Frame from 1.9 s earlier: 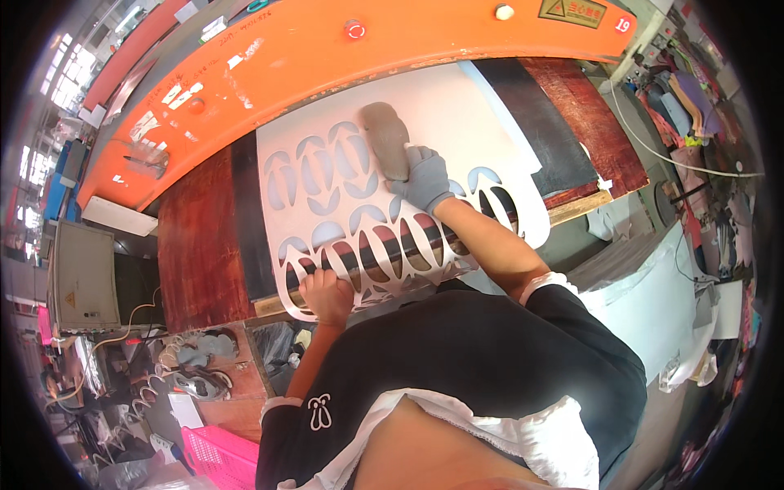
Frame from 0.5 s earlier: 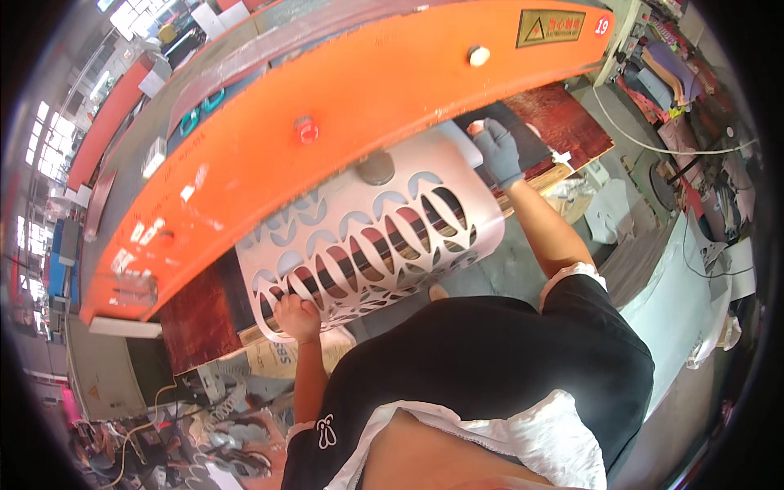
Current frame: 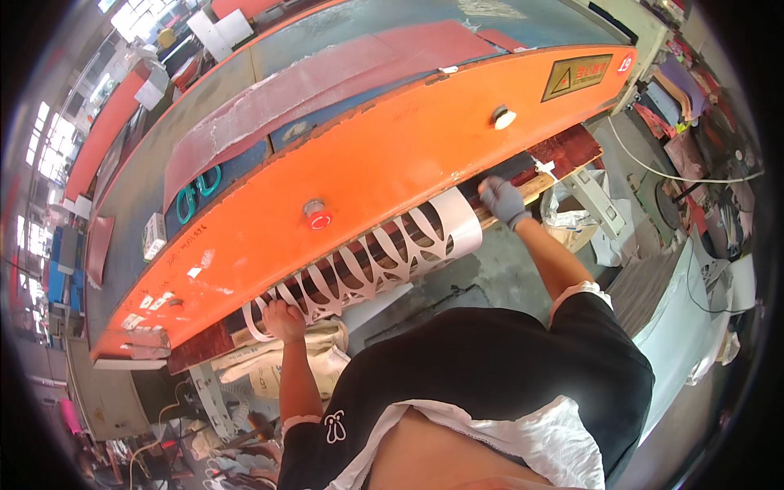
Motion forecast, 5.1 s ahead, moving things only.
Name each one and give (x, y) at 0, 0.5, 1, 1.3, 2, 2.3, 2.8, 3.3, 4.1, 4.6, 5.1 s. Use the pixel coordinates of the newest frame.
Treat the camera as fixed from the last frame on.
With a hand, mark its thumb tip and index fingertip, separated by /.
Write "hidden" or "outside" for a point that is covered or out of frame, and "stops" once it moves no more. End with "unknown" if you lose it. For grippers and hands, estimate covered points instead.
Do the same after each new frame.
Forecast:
sole-shaped metal cutting die: (392, 222) (392, 226) (392, 231) (422, 286) (486, 306) (491, 305) (440, 236) hidden hidden (447, 256) (505, 285)
pink sheet with cut-outs: (365, 257) (364, 266) (386, 308) (407, 351) (421, 365) (421, 365) (391, 315) (368, 262) (363, 271) (398, 334) (419, 358)
red-brown wooden sliding table with cutting mats: (202, 348) (212, 361) (219, 396) (237, 425) (254, 444) (254, 444) (226, 396) (202, 346) (205, 356) (219, 392) (238, 425)
left hand: (290, 305)/(287, 309) (281, 301)/(280, 303) (325, 375)/(323, 376) (359, 424)/(358, 427) (389, 459)/(386, 462) (384, 452)/(381, 456) (333, 391)/(332, 394) (286, 307)/(285, 309) (283, 304)/(282, 305) (345, 410)/(343, 413) (398, 467)/(394, 471)
right hand: (482, 180)/(485, 187) (472, 201)/(478, 204) (507, 263)/(513, 257) (431, 325)/(447, 285) (493, 339)/(508, 306) (534, 344)/(548, 319) (514, 290)/(523, 279) (492, 134)/(494, 133) (473, 209)/(479, 209) (525, 282)/(536, 264) (517, 325)/(524, 296)

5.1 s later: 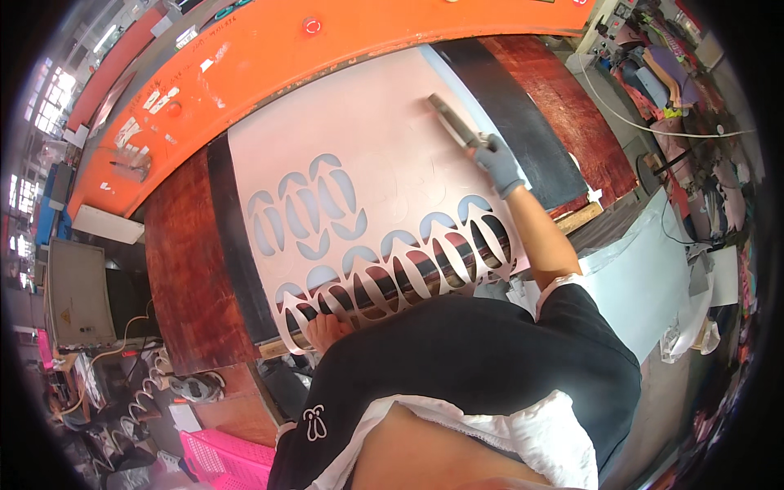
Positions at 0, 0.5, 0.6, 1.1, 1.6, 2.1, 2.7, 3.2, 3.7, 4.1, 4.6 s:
sole-shaped metal cutting die: (456, 122) (519, 141) (519, 141) (519, 141) (519, 141) (519, 141) (519, 141) (519, 141) (514, 128) (516, 125) (513, 120)
pink sheet with cut-outs: (374, 184) (378, 202) (375, 199) (362, 198) (370, 202) (385, 221) (407, 228) (398, 228) (390, 222) (382, 220) (377, 225)
left hand: (340, 323)/(335, 326) (298, 335)/(288, 329) (271, 314)/(259, 315) (264, 279)/(268, 287) (257, 284)/(264, 290) (297, 329)/(299, 343) (299, 323)/(293, 326) (305, 330)/(294, 326) (299, 295)/(286, 282) (301, 299)/(291, 285) (304, 304)/(296, 288)
right hand: (467, 155)/(475, 139) (501, 190)/(514, 171) (494, 202)/(503, 185) (490, 180)/(496, 172) (495, 189)/(504, 184) (539, 230)/(543, 228) (553, 232)/(562, 223) (545, 221)/(548, 222) (519, 157)/(534, 141) (524, 152)/(535, 132) (517, 135)/(524, 129)

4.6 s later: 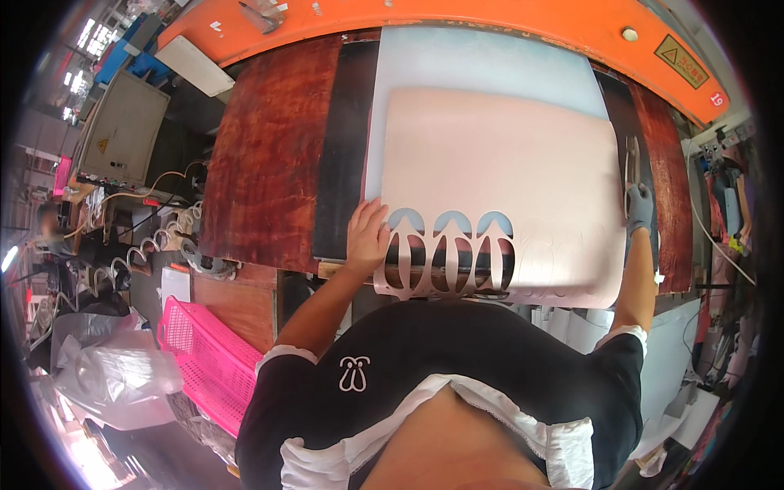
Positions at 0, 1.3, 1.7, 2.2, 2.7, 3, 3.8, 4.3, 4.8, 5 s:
sole-shaped metal cutting die: (632, 169) (416, 150) (416, 153) (416, 155) (415, 116) (416, 58) hidden hidden (410, 56) (411, 70)
pink sheet with cut-outs: (502, 190) (493, 180) (493, 180) (493, 180) (493, 180) (511, 99) (500, 50) (494, 74) (492, 80) (504, 90)
red-brown wooden sliding table with cutting mats: (267, 157) (267, 157) (267, 157) (267, 157) (276, 128) (290, 91) (306, 40) (302, 48) (284, 85) (279, 95)
left hand: (386, 227)/(385, 208) (403, 105)/(407, 95) (399, 106)/(404, 98) (389, 115)/(390, 104) (370, 222)/(368, 219) (368, 146)/(361, 154) (368, 62)/(363, 68) (370, 59)/(364, 64) (371, 110)/(365, 116) (368, 143)/(363, 150)
right hand: (629, 183)/(634, 182) (420, 204)/(428, 169) (426, 207)/(425, 174) (458, 205)/(470, 175) (625, 262)/(631, 265) (621, 196)/(629, 204) (609, 86)/(610, 90) (597, 96)/(601, 101) (597, 120)/(606, 120) (465, 105)/(481, 83)

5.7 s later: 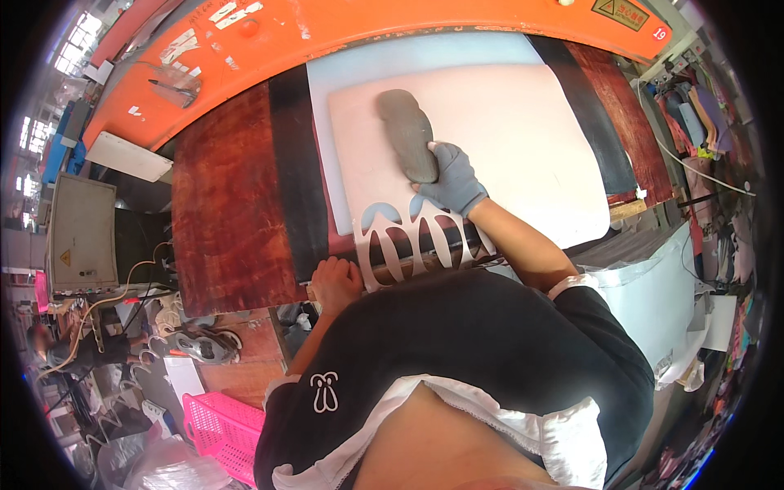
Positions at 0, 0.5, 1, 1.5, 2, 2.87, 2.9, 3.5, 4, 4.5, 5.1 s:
sole-shaped metal cutting die: (408, 136) (392, 95) (368, 64) hidden hidden (396, 124) (398, 127) (444, 134) (442, 115) (410, 45) hidden
pink sheet with cut-outs: (466, 153) (461, 117) (445, 62) (431, 55) (444, 60) (483, 150) (483, 150) (483, 150) (483, 150) (450, 58) (430, 56)
red-brown wooden sliding table with cutting mats: (228, 206) (225, 178) (230, 128) (238, 74) (240, 94) (231, 201) (231, 201) (231, 201) (231, 201) (228, 130) (241, 67)
left hand: (351, 264)/(347, 274) (336, 216)/(333, 226) (307, 123)/(304, 132) (298, 100)/(294, 107) (298, 100)/(292, 108) (338, 251)/(335, 262) (339, 256)/(337, 267) (344, 275)/(341, 287) (337, 250)/(335, 261) (304, 151)/(300, 163) (290, 105)/(286, 116)
right hand: (418, 182)/(432, 143) (400, 139)/(411, 101) (547, 17)/(544, 21) (548, 66)/(552, 68) (545, 69)/(548, 72) (399, 165)/(415, 124) (404, 164)/(420, 127) (453, 179)/(471, 141) (486, 148)/(507, 121) (539, 40)/(538, 44) (543, 66)/(546, 68)

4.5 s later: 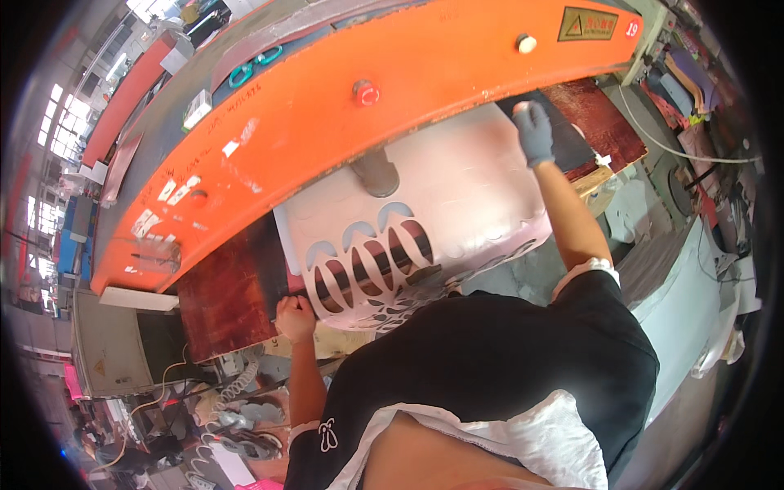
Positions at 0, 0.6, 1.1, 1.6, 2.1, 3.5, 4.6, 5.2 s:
sole-shaped metal cutting die: (374, 169) hidden hidden (386, 196) (423, 266) (417, 166) hidden (427, 184)
pink sheet with cut-outs: (416, 202) (399, 173) (406, 190) (438, 239) (463, 299) (431, 224) (419, 173) (472, 277)
red-brown wooden sliding table with cutting mats: (223, 300) (211, 251) (220, 274) (233, 346) (248, 366) (230, 314) (223, 263) (249, 364)
left hand: (300, 296)/(300, 307) (275, 242)/(275, 253) (275, 242)/(273, 251) (319, 341)/(318, 349) (354, 409)/(354, 418) (308, 322)/(309, 333) (271, 242)/(269, 251) (318, 350)/(316, 359)
right hand: (516, 108)/(515, 111) (525, 124)/(529, 124) (531, 129)/(534, 131) (580, 196)/(587, 188) (438, 318)/(449, 272) (541, 129)/(540, 133) (524, 127)/(528, 130) (589, 205)/(595, 201)

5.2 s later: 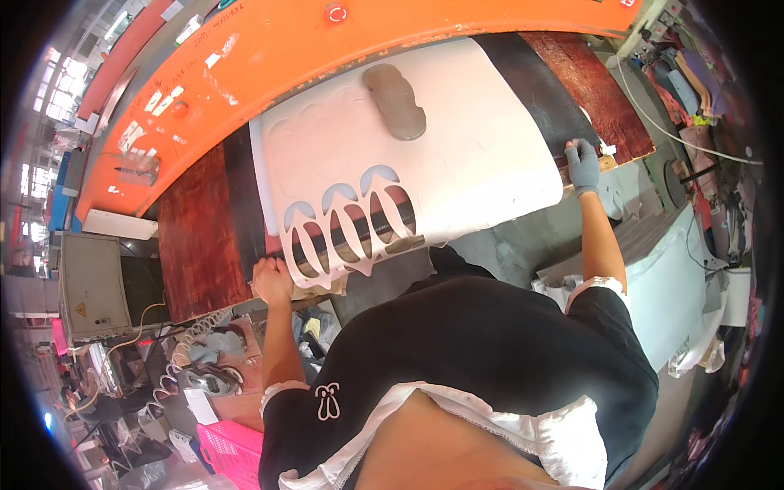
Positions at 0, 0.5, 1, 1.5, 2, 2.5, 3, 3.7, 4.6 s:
sole-shaped metal cutting die: (394, 102) (431, 179) (469, 162) (457, 137) (420, 75) hidden hidden (423, 77) (494, 129)
pink sheet with cut-outs: (407, 149) (447, 274) (447, 274) (447, 274) (400, 108) (378, 76) (382, 79) (403, 136) (420, 218)
red-brown wooden sliding table with cutting mats: (198, 239) (211, 293) (211, 293) (211, 293) (194, 213) (188, 172) (198, 137) (191, 211) (202, 286)
left hand: (278, 260)/(276, 269) (310, 341)/(310, 350) (310, 341)/(309, 351) (302, 318)/(301, 328) (267, 239)/(266, 249) (244, 163)/(242, 174) (240, 162)/(237, 172) (266, 251)/(264, 261) (298, 341)/(298, 351)
right hand: (562, 141)/(569, 140) (437, 218)/(453, 181) (472, 209)/(489, 170) (468, 175)/(484, 140) (526, 66)/(524, 74) (495, 26)/(499, 36) (495, 68)/(500, 71) (554, 136)/(561, 145) (499, 176)/(510, 145)

